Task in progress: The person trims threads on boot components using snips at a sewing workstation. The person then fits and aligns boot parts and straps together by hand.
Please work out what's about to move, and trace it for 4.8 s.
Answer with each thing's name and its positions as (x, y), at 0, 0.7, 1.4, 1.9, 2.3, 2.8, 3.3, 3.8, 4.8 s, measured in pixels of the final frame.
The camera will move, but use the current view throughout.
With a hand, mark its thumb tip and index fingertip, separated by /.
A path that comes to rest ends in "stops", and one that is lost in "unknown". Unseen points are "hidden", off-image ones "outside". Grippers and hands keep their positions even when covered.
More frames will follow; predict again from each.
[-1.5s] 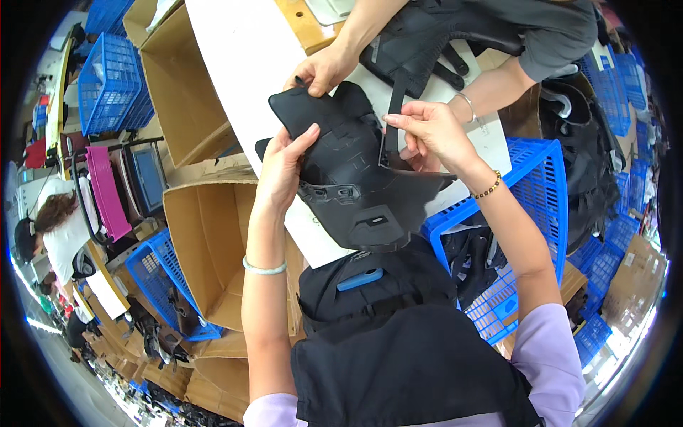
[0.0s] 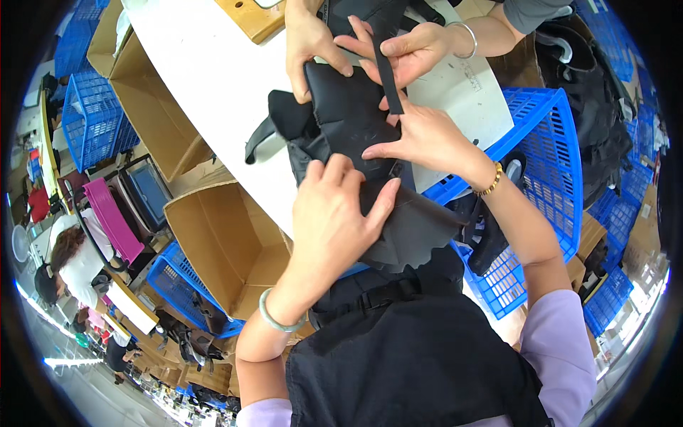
black leather boot upper: (357, 160) (346, 154) (340, 149) (344, 160) (348, 154) (357, 158) (356, 163) (348, 176) (346, 192)
left hand: (391, 192)/(363, 182) (367, 243)/(364, 196) (363, 189)/(340, 193) (352, 195)/(342, 180) (351, 187)/(341, 175) (350, 164)/(356, 171) (347, 191)/(339, 183) (328, 198)/(330, 198) (324, 209)/(328, 203)
right hand: (368, 151)/(387, 104) (354, 126)/(384, 102) (356, 121)/(385, 116) (378, 177)/(382, 165) (375, 201)/(366, 194) (394, 211)/(377, 193) (391, 217)/(372, 201) (382, 236)/(362, 219) (385, 246)/(364, 237)

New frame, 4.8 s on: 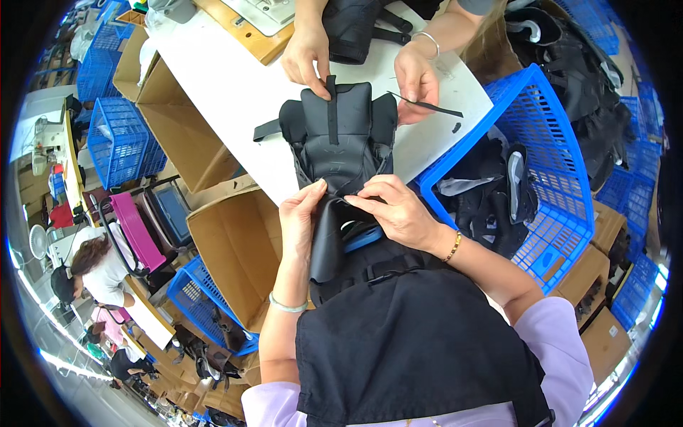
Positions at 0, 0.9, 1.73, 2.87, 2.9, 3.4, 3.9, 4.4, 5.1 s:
black leather boot upper: (337, 165) (342, 164) (343, 159) (350, 167) (351, 170) stops
left hand: (321, 184)/(326, 182) (327, 182)/(331, 181) (327, 178)/(331, 179) (353, 180)/(350, 196) (358, 185)/(354, 198) (365, 190)/(359, 207) (353, 184)/(354, 194) (354, 186)/(351, 197) (353, 189)/(351, 201)
right hand: (374, 210)/(353, 199) (378, 208)/(357, 196) (376, 205)/(355, 192) (388, 187)/(392, 201) (383, 185)/(388, 199) (393, 189)/(389, 194) (385, 194)/(387, 194) (384, 196)/(385, 194) (386, 167)/(387, 154)

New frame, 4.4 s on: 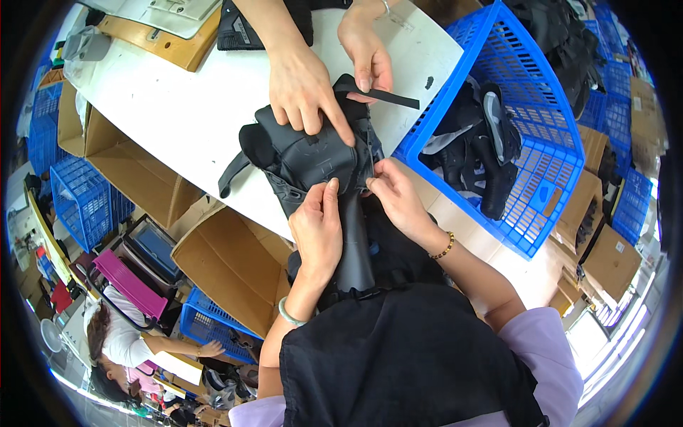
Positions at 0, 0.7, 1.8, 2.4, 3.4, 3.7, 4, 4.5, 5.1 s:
left hand: (331, 182)/(332, 194) (331, 185)/(332, 197) (327, 185)/(328, 203) (316, 178)/(326, 191) (343, 182)/(358, 193) (328, 181)/(343, 186) (323, 183)/(339, 189) (322, 186)/(337, 198) (338, 190)/(346, 194)
right hand: (367, 180)/(368, 178) (363, 149)/(360, 133) (341, 255)/(343, 192) (368, 236)/(366, 201) (370, 172)/(380, 181) (369, 175)/(375, 184) (365, 176)/(370, 185) stops

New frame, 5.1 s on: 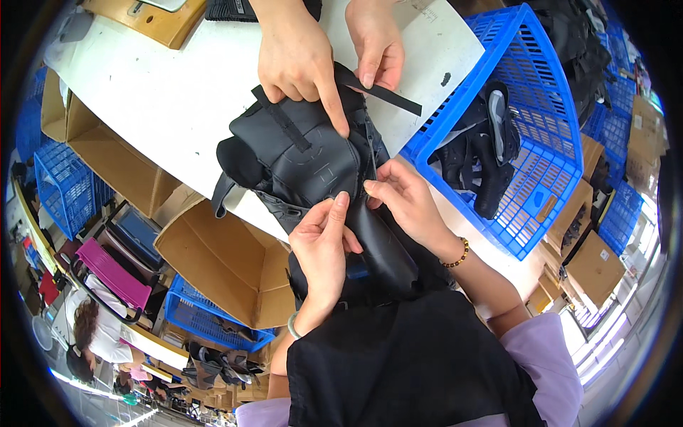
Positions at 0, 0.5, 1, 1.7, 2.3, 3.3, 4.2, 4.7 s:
left hand: (341, 197)/(349, 199) (331, 196)/(346, 199) (346, 202)/(349, 203) (340, 206)/(355, 182) (337, 199)/(338, 183) (335, 212)/(338, 198) (333, 213)/(333, 199) (333, 213)/(330, 200)

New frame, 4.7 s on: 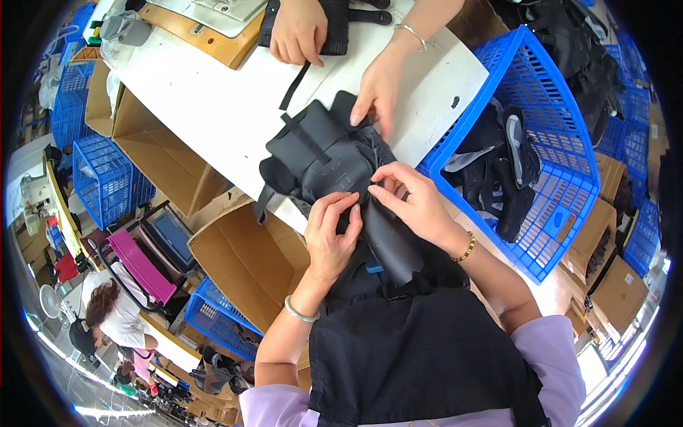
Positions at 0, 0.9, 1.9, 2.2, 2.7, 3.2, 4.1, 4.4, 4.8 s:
black leather boot upper: (341, 178) (348, 143) (339, 159) (338, 170) (323, 151) (325, 152) (330, 157) (325, 149) (324, 143)
left hand: (355, 210)/(353, 197) (354, 157)/(352, 155) (357, 176)/(353, 173) (357, 195)/(355, 193) (349, 183)/(345, 179) (352, 182)/(345, 179) (359, 195)/(354, 193) (361, 180)/(345, 167) (344, 163)/(338, 156)
right hand: (378, 186)/(383, 181) (375, 161)/(390, 153) (374, 181)/(388, 162) (374, 200)/(388, 181) (365, 177)/(375, 162) (367, 173)/(376, 160) (374, 173)/(380, 158) (374, 172)/(379, 155) (382, 157)/(376, 147)

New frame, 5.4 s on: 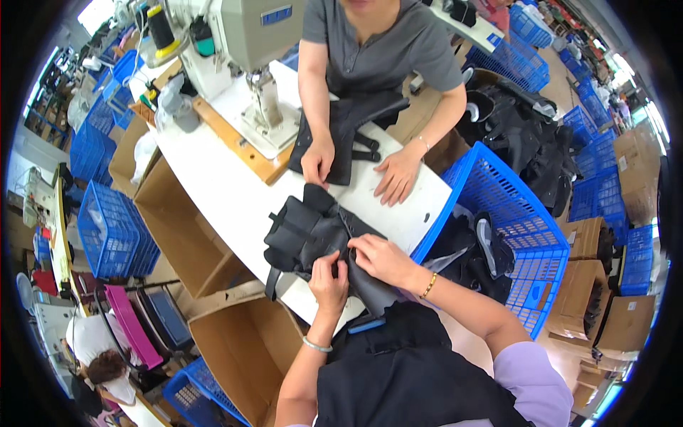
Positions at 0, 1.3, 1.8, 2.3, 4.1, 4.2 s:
black leather boot upper: (326, 243) (312, 260) (335, 277) (340, 280) (346, 226) (345, 225)
left hand: (339, 260)/(336, 256) (347, 268)/(343, 248) (348, 264)/(331, 247) (340, 260)/(333, 247) (335, 226)/(330, 204) (331, 222)/(329, 203)
right hand: (359, 254)/(355, 245) (385, 258)/(364, 248) (375, 240)/(351, 232) (357, 266)/(360, 251) (354, 218)/(351, 214) (355, 218)/(351, 215)

